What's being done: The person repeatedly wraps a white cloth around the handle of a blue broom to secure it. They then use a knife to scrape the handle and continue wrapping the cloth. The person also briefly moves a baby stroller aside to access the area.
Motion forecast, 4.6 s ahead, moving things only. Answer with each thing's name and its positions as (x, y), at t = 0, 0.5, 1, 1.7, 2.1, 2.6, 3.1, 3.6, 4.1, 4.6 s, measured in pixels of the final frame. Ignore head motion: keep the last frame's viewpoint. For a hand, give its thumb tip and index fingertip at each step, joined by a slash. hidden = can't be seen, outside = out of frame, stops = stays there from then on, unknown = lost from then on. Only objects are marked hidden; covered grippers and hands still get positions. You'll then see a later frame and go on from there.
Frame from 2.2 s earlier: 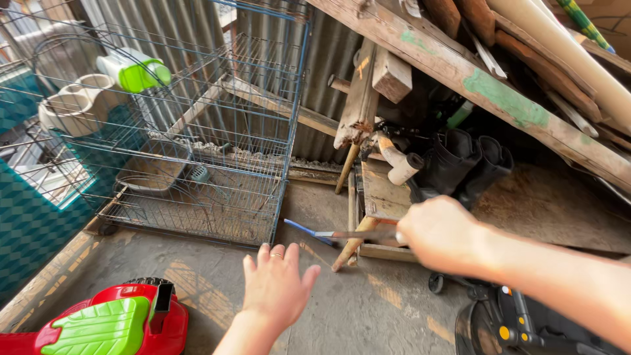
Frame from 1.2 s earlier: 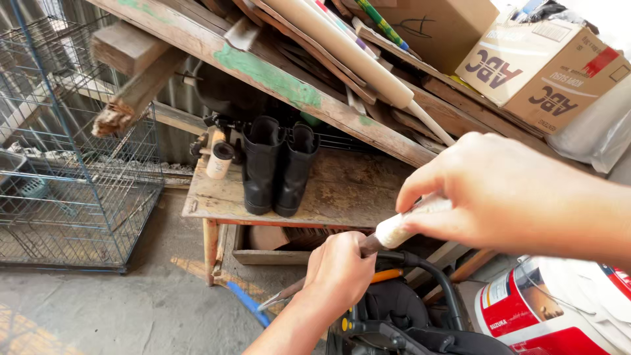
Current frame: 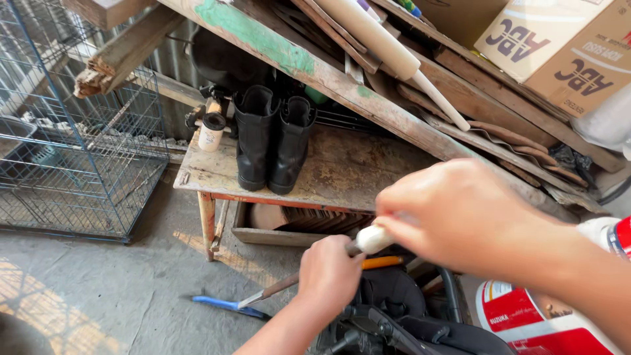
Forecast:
blue-headed broom with brown handle: (293, 280) (337, 247) (330, 250) (293, 261) (305, 246) (208, 322) (219, 296) outside outside outside
left hand: (364, 254)/(356, 256) (350, 251)/(342, 253) (343, 248)/(338, 247) (347, 240)/(338, 242) (372, 224)/(365, 225) (295, 275)/(289, 279) (249, 292)/(244, 293) (242, 317)/(223, 328) outside outside
right hand: (384, 228)/(390, 221) (354, 230)/(372, 225) (331, 245)/(344, 239) (345, 218)/(360, 217) (379, 199)/(379, 196) (299, 233)/(301, 230) (203, 276)/(211, 278) (253, 242)/(249, 250) outside outside

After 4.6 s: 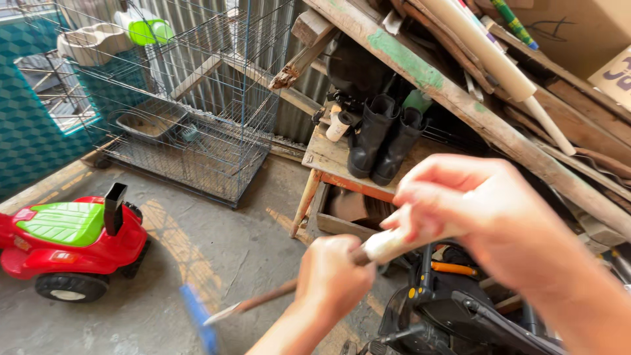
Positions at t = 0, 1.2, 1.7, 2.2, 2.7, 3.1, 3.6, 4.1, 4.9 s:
blue-headed broom with brown handle: (286, 289) (449, 267) (354, 333) (470, 258) outside (480, 341) outside outside outside
left hand: (367, 260)/(355, 265) (506, 262)/(503, 259) (403, 320)/(394, 316) (516, 242)/(507, 244) (394, 336)/(393, 330) (534, 290)/(518, 286) outside outside outside
right hand: (406, 192)/(400, 207) (558, 231)/(547, 232) (441, 296)/(437, 300) (575, 214)/(567, 217) (448, 303)/(450, 309) (626, 225)/(609, 227) outside outside outside

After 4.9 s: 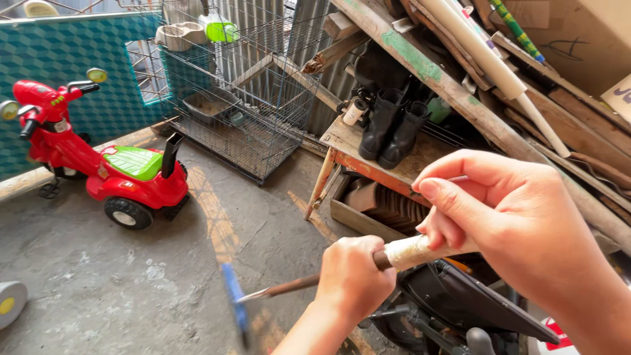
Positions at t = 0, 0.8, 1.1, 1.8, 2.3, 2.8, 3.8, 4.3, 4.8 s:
blue-headed broom with brown handle: (308, 282) (335, 279) (393, 247) (410, 221) (385, 211) (375, 187) (308, 156) (321, 141) (278, 159)
left hand: (386, 263)/(378, 264) (396, 264)/(389, 261) (444, 237)/(441, 238) (469, 216)/(460, 218) (417, 218)/(418, 222) (451, 179)/(439, 180) (372, 152)/(357, 159) (331, 150)/(331, 151) (328, 166)/(323, 168)
right hand: (424, 194)/(417, 196) (431, 197)/(427, 204) (448, 187)/(446, 193) (508, 146)/(504, 154) (433, 173)/(432, 180) (471, 118)/(469, 123) (387, 89)/(380, 93) (313, 115)/(314, 120) (345, 109)/(342, 119)

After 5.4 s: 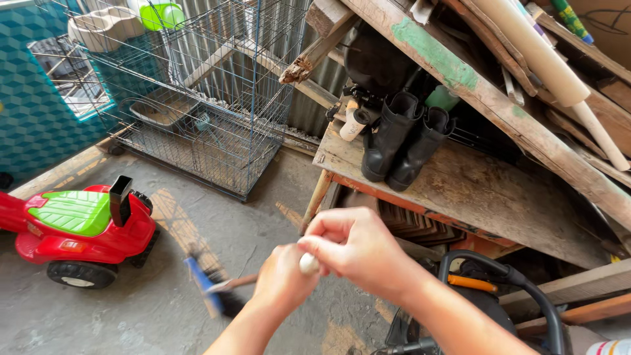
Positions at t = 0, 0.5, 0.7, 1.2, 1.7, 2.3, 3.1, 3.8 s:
blue-headed broom with brown handle: (249, 279) (318, 260) (339, 249) (374, 300) (398, 285) (482, 279) (504, 317) outside
left hand: (317, 266)/(314, 271) (396, 240)/(393, 237) (412, 240)/(406, 239) (443, 290)/(440, 286) (447, 288)/(439, 288) (546, 295)/(539, 289) (554, 303)/(542, 298) outside
right hand: (307, 245)/(310, 254) (439, 180)/(434, 186) (383, 243)/(384, 242) (513, 263)/(505, 264) (464, 294)/(460, 294) (580, 289)/(575, 289) outside (454, 346)/(453, 352)

